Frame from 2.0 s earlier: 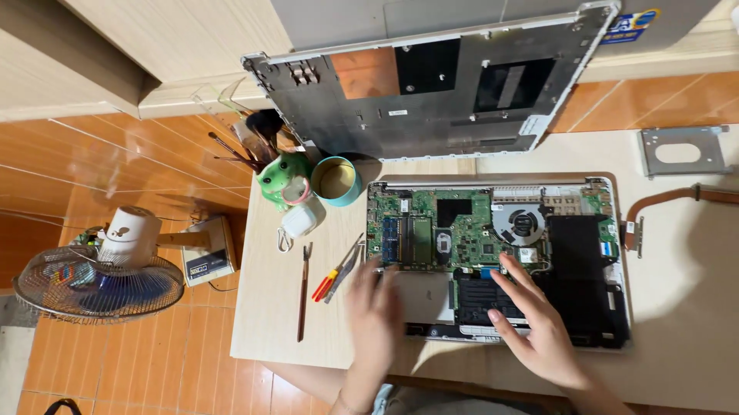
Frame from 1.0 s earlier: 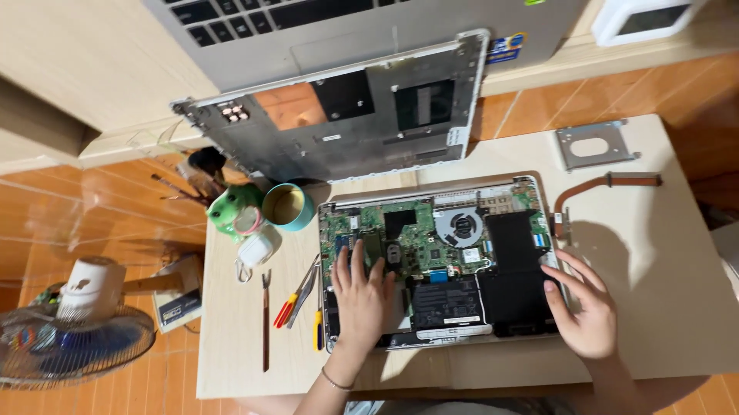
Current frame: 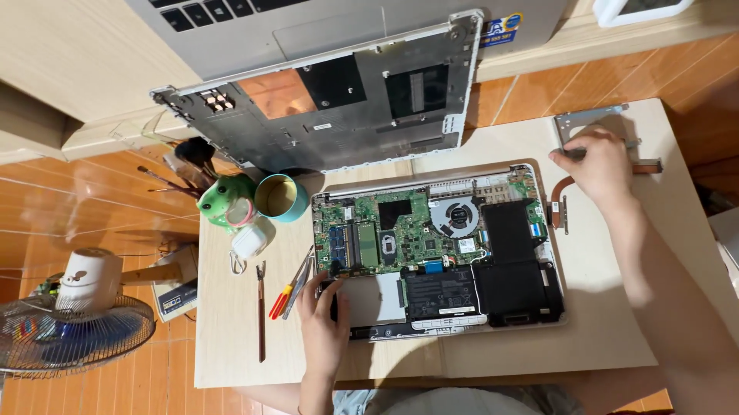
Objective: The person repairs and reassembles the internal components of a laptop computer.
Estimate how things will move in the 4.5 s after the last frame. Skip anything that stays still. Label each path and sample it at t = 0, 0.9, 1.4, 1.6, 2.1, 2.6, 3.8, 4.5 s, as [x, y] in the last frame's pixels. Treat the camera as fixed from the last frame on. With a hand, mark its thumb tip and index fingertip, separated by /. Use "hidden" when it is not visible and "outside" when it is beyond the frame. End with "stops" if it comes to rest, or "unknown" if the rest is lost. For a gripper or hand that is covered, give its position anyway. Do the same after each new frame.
round teal tin: [281, 197] [281, 197] [281, 197] [281, 197] [281, 197] [302, 205] [438, 308] [282, 215]
left hand: [342, 296]/[337, 281] [339, 303]/[313, 281] [349, 304]/[325, 280] [304, 299]/[290, 283] [277, 258]/[269, 246] [298, 242]/[300, 226] [393, 360]/[400, 353] [282, 235]/[282, 233]
right hand: [551, 156]/[568, 150] [542, 264]/[556, 247] [549, 263]/[562, 251] [556, 266]/[569, 254] [551, 278]/[566, 268] [539, 281]/[559, 271] [438, 325]/[466, 285] [471, 290]/[501, 236]

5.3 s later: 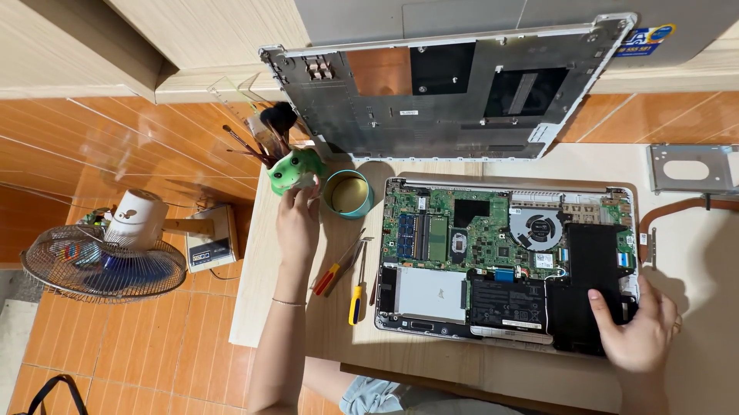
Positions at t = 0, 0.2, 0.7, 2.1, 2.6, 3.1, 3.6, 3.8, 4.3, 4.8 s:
green frog brush holder: [296, 173] [295, 173] [284, 172] [345, 186] stops
left hand: [313, 199]/[309, 187] [314, 197]/[310, 185] [307, 200]/[303, 192] [345, 234]/[336, 214] [418, 319]/[409, 286] [426, 305]/[406, 268] stops
right hand: [594, 296]/[641, 290] [592, 297]/[639, 289] [588, 298]/[639, 288] [594, 302]/[638, 295] [580, 280]/[615, 265] [618, 303]/[644, 291] [595, 299]/[644, 279] [551, 281]/[602, 246] [513, 256]/[554, 232] [648, 251]/[666, 248]

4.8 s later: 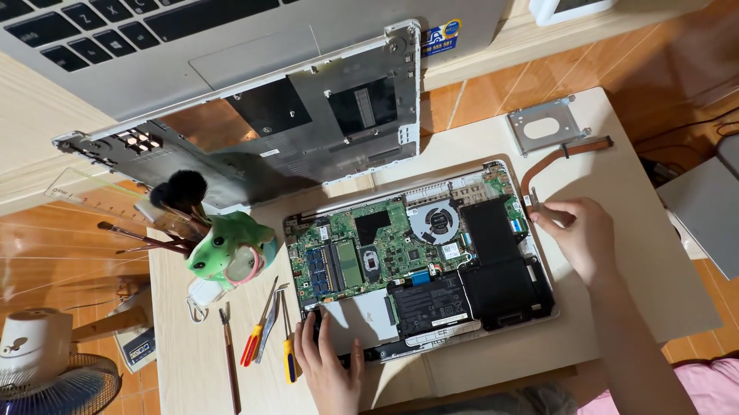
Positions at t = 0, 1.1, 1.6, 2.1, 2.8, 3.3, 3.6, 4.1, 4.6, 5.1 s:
copper heat pipe heatsink: [545, 163] [548, 168] [548, 171] [549, 171] [552, 177] [602, 233] [492, 225] [469, 247] [361, 257] [381, 219]
left hand: [355, 339]/[324, 315] [354, 340]/[328, 316] [352, 341]/[326, 317] [353, 340]/[327, 317] [351, 342]/[331, 320] [359, 354]/[340, 330] [417, 363]/[412, 337] [460, 382]/[449, 353] [325, 332]/[328, 323] [352, 281]/[350, 272]
right hand: [534, 215]/[547, 206] [536, 223]/[546, 219] [532, 226]/[547, 220] [531, 228]/[555, 208] [533, 193]/[552, 208] [602, 232]/[601, 252] [518, 243]/[464, 215] [485, 277]/[472, 295] [472, 270]/[482, 271] [460, 203]/[452, 184]

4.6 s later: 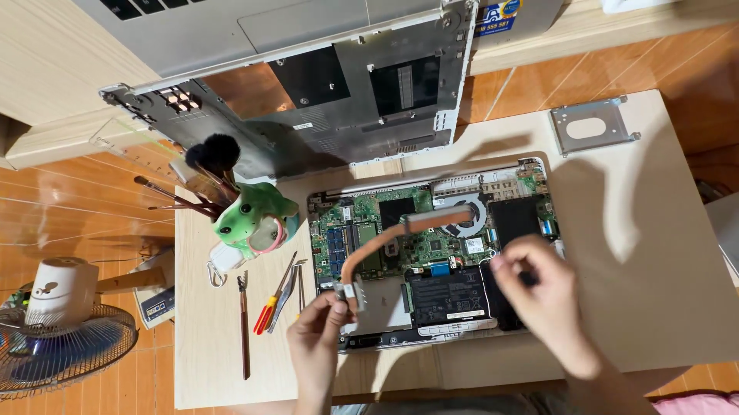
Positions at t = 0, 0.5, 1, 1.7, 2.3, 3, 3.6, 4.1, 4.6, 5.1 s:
copper heat pipe heatsink: [382, 239] [405, 204] [408, 193] [411, 192] [409, 194] [413, 196] stops
left hand: [341, 306]/[345, 297] [371, 260]/[370, 252] [377, 248]/[376, 241] [382, 250]/[378, 243] [405, 266]/[398, 245] [389, 261]/[386, 240] [382, 254]/[380, 239] [391, 255]/[389, 240] [402, 262]/[393, 238] [413, 278]/[399, 250]
right hand: [496, 260]/[507, 263] [489, 194]/[483, 175] [496, 182]/[491, 168] [466, 204]/[449, 188] [438, 213]/[438, 183] [443, 210]/[449, 185] [499, 189]/[487, 179] [494, 194]/[485, 179] [448, 208]/[444, 186] [443, 215]/[448, 186]

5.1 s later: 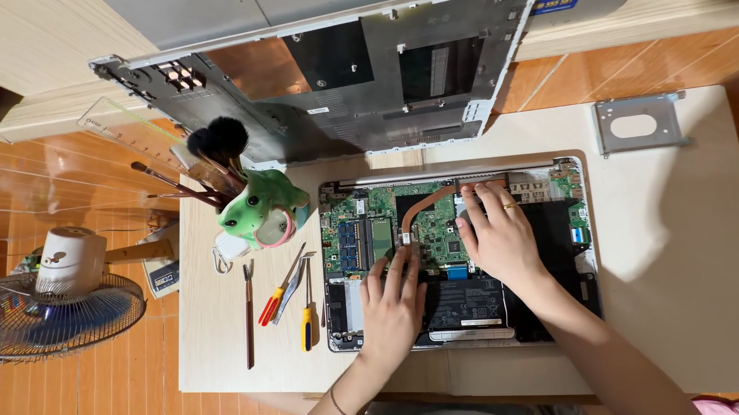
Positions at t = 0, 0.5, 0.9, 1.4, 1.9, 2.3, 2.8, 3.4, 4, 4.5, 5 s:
yellow-handled screwdriver: [307, 319] [307, 319] [307, 319] [307, 319] [307, 319] [307, 319] [297, 323] [332, 360] [197, 306] [220, 330] [232, 327]
left hand: [422, 286]/[410, 255] [425, 295]/[408, 261] [421, 296]/[400, 264] [426, 296]/[401, 258] [367, 315]/[356, 300] [280, 336]/[275, 327] [280, 337]/[282, 318] [331, 378]/[329, 357] [195, 309]/[194, 296] [193, 328]/[211, 317] [201, 329]/[221, 320]
right hand: [459, 220]/[468, 189] [451, 227]/[466, 190] [450, 228]/[463, 189] [417, 253]/[423, 217] [408, 262]/[406, 237] [405, 266]/[408, 237] [407, 279]/[411, 243] [384, 328]/[392, 333] [457, 243]/[453, 241] [295, 229]/[265, 198] [260, 242]/[234, 201]

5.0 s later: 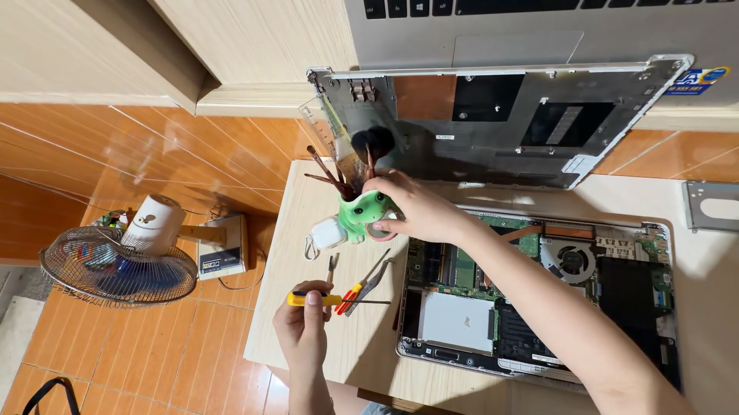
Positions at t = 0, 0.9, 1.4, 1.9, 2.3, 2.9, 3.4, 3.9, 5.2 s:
green frog brush holder: [369, 212] [410, 251] [416, 253] [413, 255] [404, 246] [377, 203] [361, 203] stops
yellow-handled screwdriver: [324, 300] [389, 360] [405, 327] [401, 329] [353, 348] [309, 322] [306, 317] [310, 319] [337, 306]
left hand: [313, 291]/[326, 289] [413, 368]/[388, 345] [430, 326]/[409, 315] [425, 327]/[404, 317] [366, 356]/[348, 338] [301, 326]/[299, 311] [294, 320]/[294, 308] [299, 320]/[299, 309] [331, 303]/[333, 299]
right hand: [376, 230]/[365, 191] [437, 289]/[429, 242] [445, 287]/[431, 245] [441, 291]/[428, 247] [424, 275]/[416, 232] [383, 219]/[378, 180] [362, 216]/[357, 179] [364, 220]/[354, 183] [428, 294]/[422, 286]

